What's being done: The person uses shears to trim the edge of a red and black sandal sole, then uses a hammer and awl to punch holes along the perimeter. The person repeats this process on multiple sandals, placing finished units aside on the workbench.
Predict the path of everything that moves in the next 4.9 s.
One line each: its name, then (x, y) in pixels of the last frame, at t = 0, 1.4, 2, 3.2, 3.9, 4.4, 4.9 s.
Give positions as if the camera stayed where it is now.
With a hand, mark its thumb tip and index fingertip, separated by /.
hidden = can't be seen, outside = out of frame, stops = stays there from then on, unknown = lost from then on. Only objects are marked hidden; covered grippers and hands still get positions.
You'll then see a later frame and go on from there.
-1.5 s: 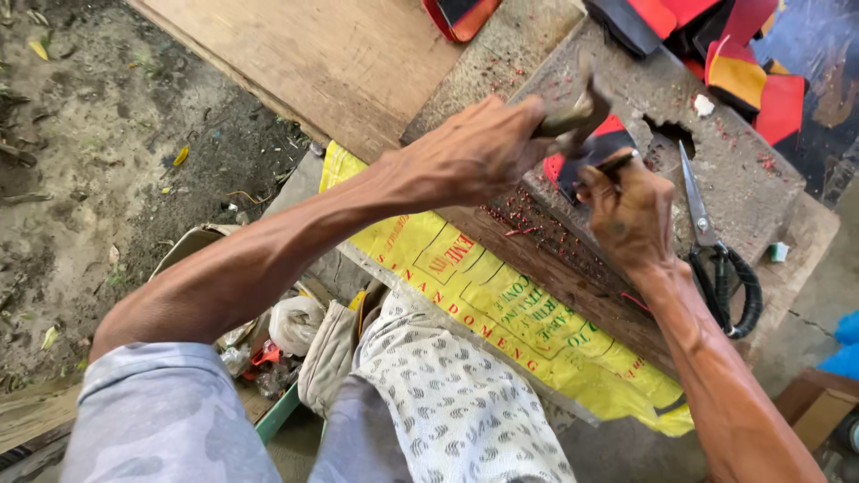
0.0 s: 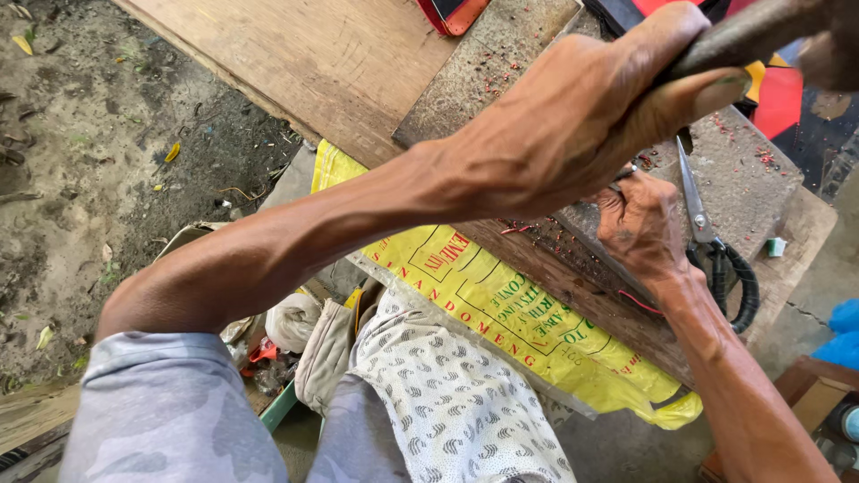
metal claw hammer: (698, 60) (476, 159) (476, 159) (476, 159) (476, 159) (507, 161) (469, 107)
thin metal hole punch: (623, 174) hidden hidden (697, 271) (786, 177) (751, 120) (710, 52)
crimson and black leather piece: hidden (637, 194) (644, 180) (591, 65) outside stops
bright red and black leather piece: (631, 11) (631, 11) (631, 11) (631, 11) (631, 11) outside (668, 28)
left hand: (681, 112)/(654, 98) (609, 114)/(623, 122) (584, 53)/(666, 122) (566, 49)/(602, 24) outside (538, 180)/(533, 154) (601, 99)/(599, 62)
right hand: (593, 182)/(595, 188) (696, 190)/(693, 175) (686, 205)/(686, 177) (726, 252)/(695, 265) (761, 166)/(755, 162) (621, 40)/outside (666, 68)/(673, 41)

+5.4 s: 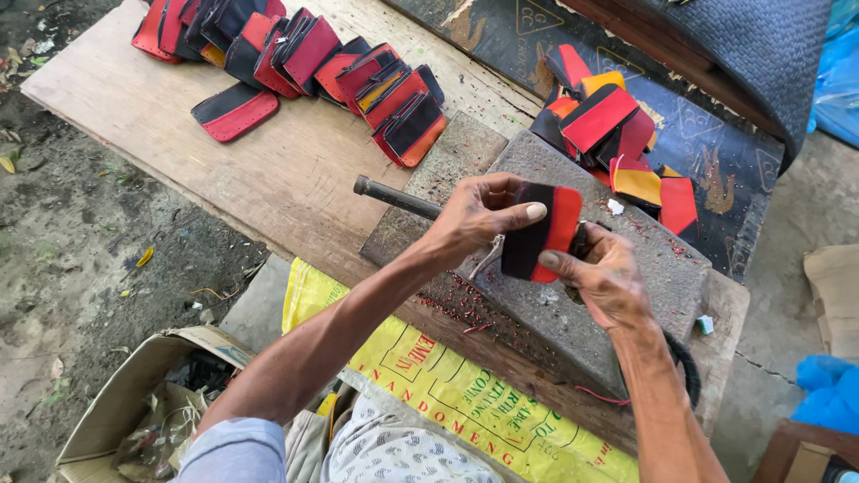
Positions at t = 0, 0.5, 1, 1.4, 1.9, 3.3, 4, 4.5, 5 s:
metal claw hammer: (429, 209) (429, 209) (442, 205) (437, 179) (432, 170) (466, 234) (428, 205) (432, 205) (507, 221)
thin metal hole punch: (581, 241) (589, 237) (615, 267) (577, 289) hidden (533, 261) (524, 261) stops
bright red and black leather piece: (541, 232) (536, 256) (582, 245) (552, 253) (506, 255) (512, 246) (500, 252) (502, 255) (502, 273)
left hand: (534, 219)/(537, 202) (538, 234)/(541, 219) (474, 246)/(486, 216) (454, 194)/(447, 185) (457, 175)/(451, 142) (495, 255)/(485, 223) (462, 212)/(444, 212) (462, 214)/(444, 214) (509, 231)/(502, 221)
right hand: (547, 259)/(552, 235) (566, 247)/(573, 230) (584, 254)/(598, 256) (561, 277)/(563, 274) (501, 234)/(506, 228) (523, 260)/(520, 257) (514, 255)/(511, 263) (500, 259)/(502, 262) (505, 252)/(508, 258)

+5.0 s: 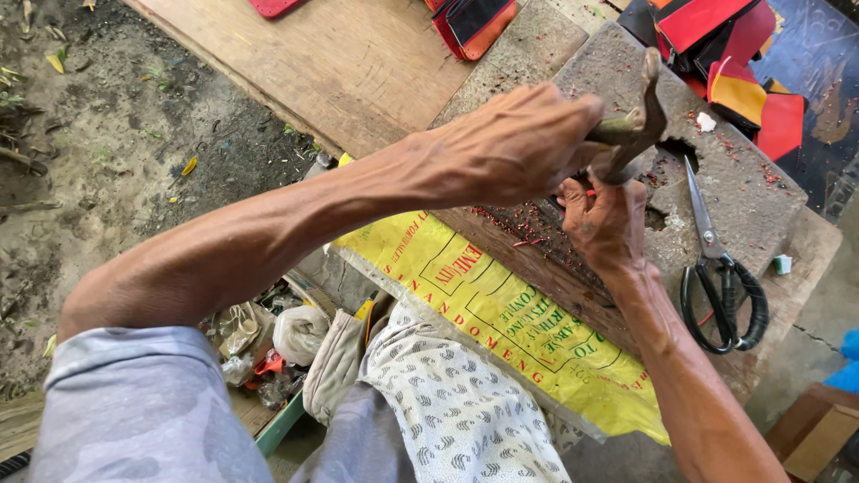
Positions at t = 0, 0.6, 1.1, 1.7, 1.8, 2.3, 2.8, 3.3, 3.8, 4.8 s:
metal claw hammer: (584, 130) (576, 107) (570, 107) (645, 36) (634, 106) (574, 119) (685, 35) (546, 142) (542, 150) (551, 154)
thin metal hole punch: (585, 181) (586, 174) (588, 179) (592, 178) (593, 178) (594, 184) (605, 184) (615, 183) (611, 199) (609, 199)
bright red and black leather piece: (580, 188) (581, 172) (577, 178) (568, 202) (583, 182) (578, 181) (566, 211) (585, 179) stops
left hand: (584, 142)/(576, 130) (592, 135)/(558, 135) (589, 131)/(553, 122) (624, 150)/(639, 143) (607, 155)/(625, 157) (591, 138)/(556, 126) (657, 123)/(668, 103) (553, 166)/(535, 146) (554, 189)/(532, 145) (551, 187)/(545, 143)
right hand: (567, 174)/(569, 182) (565, 171)/(570, 183) (571, 171)/(574, 180) (566, 178)/(568, 186) (567, 179)/(570, 190) (578, 178)/(581, 184) (574, 189)/(579, 197) (596, 172)/(595, 186) (593, 189)/(597, 197) (593, 194)/(595, 200)

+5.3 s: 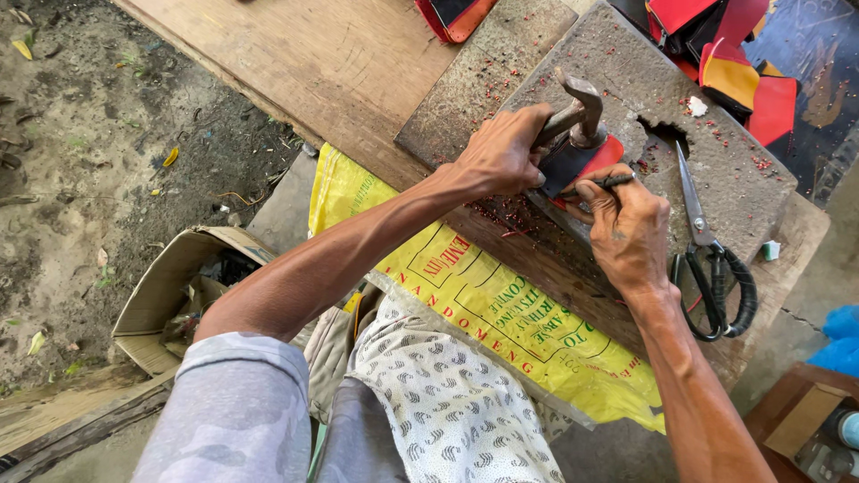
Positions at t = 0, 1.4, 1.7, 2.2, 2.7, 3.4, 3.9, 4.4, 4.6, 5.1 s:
metal claw hammer: (541, 134) (594, 156) (688, 47) (568, 143) (568, 140) (603, 150) (720, 53) (502, 184) (494, 173) (518, 129)
thin metal hole punch: (599, 184) hidden hidden (612, 179) (612, 182) hidden hidden (633, 167) (648, 139) (620, 176)
bright red and black leather piece: (580, 166) (577, 195) (575, 191) (572, 183) (575, 185) hidden hidden (587, 169) (586, 161) (576, 176)
left hand: (537, 169)/(541, 129) (598, 174)/(578, 155) (694, 120)/(675, 74) (586, 170)/(555, 153) (588, 166)/(553, 143) (620, 174)/(590, 157) (708, 120)/(698, 72) (536, 195)/(516, 183) (522, 181)/(510, 169) (541, 158)/(543, 111)
right hand: (581, 182)/(583, 188) (580, 184)/(580, 186) (591, 183)/(587, 188) (592, 178)/(586, 174) (595, 178)/(589, 181) (585, 185)/(590, 188) (592, 187)/(592, 192) (612, 164)/(611, 178) (637, 131)/(641, 141) (614, 166)/(604, 179)

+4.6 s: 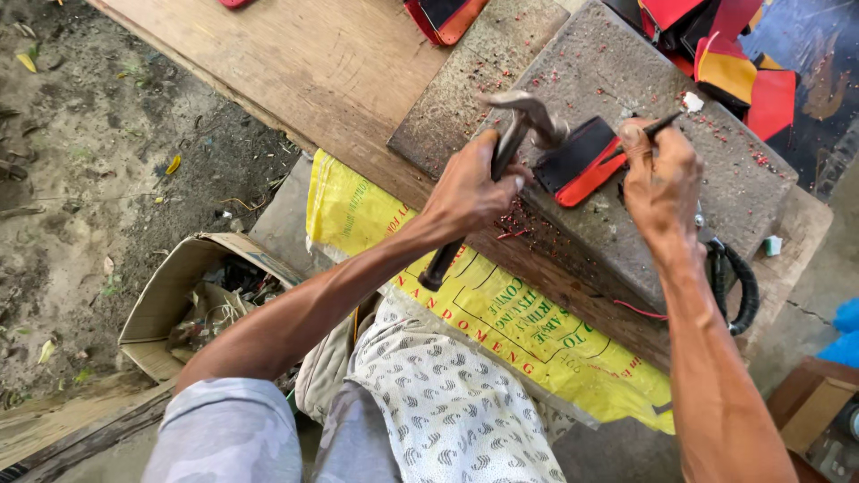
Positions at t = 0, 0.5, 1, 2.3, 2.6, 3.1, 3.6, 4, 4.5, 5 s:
metal claw hammer: (489, 174) (512, 130) (517, 134) (525, 128) (502, 101) (503, 93) (543, 118) (535, 125) (516, 119) (528, 117)
thin metal hole punch: (642, 137) (613, 174) (607, 163) (578, 165) (574, 162) (570, 157) (574, 157) (577, 157) (581, 157) (574, 157)
bright red and black leather piece: (580, 161) (571, 176) (567, 178) (555, 168) (554, 167) (552, 164) (546, 179) stops
left hand: (516, 182)/(504, 170) (535, 159)/(536, 112) (528, 161)/(534, 119) (537, 150)/(539, 120) (495, 120)/(511, 100) (527, 123)/(509, 93) (564, 130)/(535, 119) (546, 139)/(521, 139) (533, 142)/(509, 128) (548, 140)/(524, 126)
right hand: (629, 130)/(635, 139) (607, 165)/(597, 178) (604, 155)/(595, 162) (564, 159)/(567, 166) (556, 156)/(556, 166) (549, 150)/(550, 163) (552, 159)/(563, 171) (545, 164)/(556, 160) (563, 154)/(568, 164) (556, 154)/(559, 161)

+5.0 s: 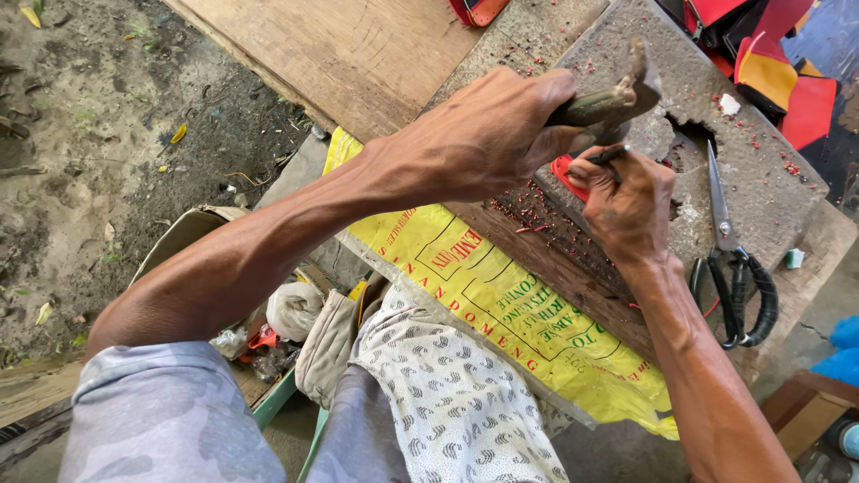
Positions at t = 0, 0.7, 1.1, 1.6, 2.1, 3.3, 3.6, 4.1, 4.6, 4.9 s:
metal claw hammer: (564, 113) (606, 124) (589, 103) (660, 24) (599, 110) (602, 126) (665, 100) (632, 130) (635, 118) (762, 52)
thin metal hole punch: (601, 157) (607, 170) (621, 162) (624, 167) (627, 172) (634, 180) (623, 178) (640, 179) (640, 184) (645, 189)
bright red and black leather piece: (573, 172) (579, 188) (581, 177) (584, 199) (588, 182) (593, 192) (592, 193) (597, 191) stops
left hand: (583, 139)/(556, 122) (598, 138)/(576, 121) (609, 133)/(573, 115) (690, 103)/(672, 73) (614, 142)/(582, 122) (621, 153)/(581, 137) (700, 133)/(690, 115) (642, 154)/(605, 155) (639, 138)/(613, 131) outside/(854, 69)
right hand: (583, 153)/(586, 160) (586, 166)/(596, 167) (599, 157)/(601, 167) (592, 164)/(599, 182) (607, 162)/(608, 172) (618, 172)/(617, 181) (601, 178)/(607, 187) (617, 184)/(620, 188) (619, 177)/(618, 190) (625, 193)/(625, 203)

